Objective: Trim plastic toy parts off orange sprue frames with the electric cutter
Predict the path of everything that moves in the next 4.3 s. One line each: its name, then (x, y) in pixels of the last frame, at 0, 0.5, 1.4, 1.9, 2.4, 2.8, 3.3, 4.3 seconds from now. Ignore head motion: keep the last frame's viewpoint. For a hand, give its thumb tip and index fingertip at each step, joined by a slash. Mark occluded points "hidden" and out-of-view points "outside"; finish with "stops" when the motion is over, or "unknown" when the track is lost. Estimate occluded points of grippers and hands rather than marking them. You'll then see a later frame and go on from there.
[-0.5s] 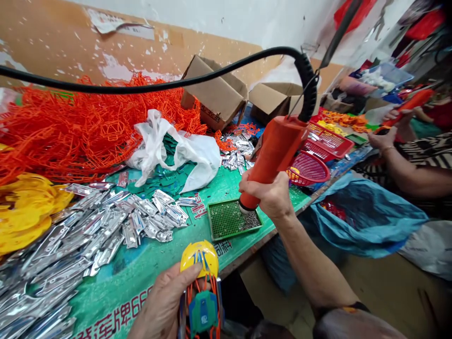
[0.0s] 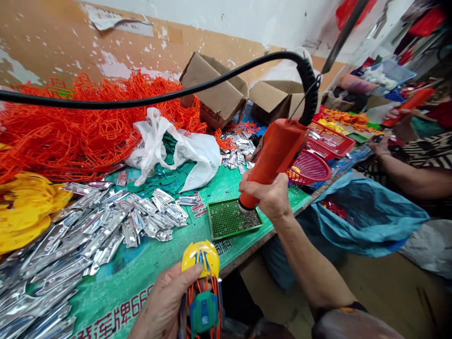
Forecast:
orange electric screwdriver: (275, 160) (274, 161) (301, 183) (286, 186) (287, 190) (296, 194) (358, 176) (273, 166)
yellow, orange and green toy car: (203, 294) (204, 293) (206, 315) (206, 314) (205, 318) (207, 319) (207, 325) (208, 314)
left hand: (208, 263)/(211, 271) (208, 262)/(210, 271) (210, 269)/(211, 282) (209, 269)/(211, 280) (211, 270)/(209, 283) (211, 272)/(211, 288) (211, 279)/(212, 290) (210, 275)/(209, 293)
right hand: (241, 184)/(245, 182) (242, 184)/(246, 183) (220, 234)/(233, 184) (206, 237)/(214, 230) (207, 240)/(214, 236) (210, 248)/(218, 233) (250, 222)/(253, 216) (241, 187)/(249, 184)

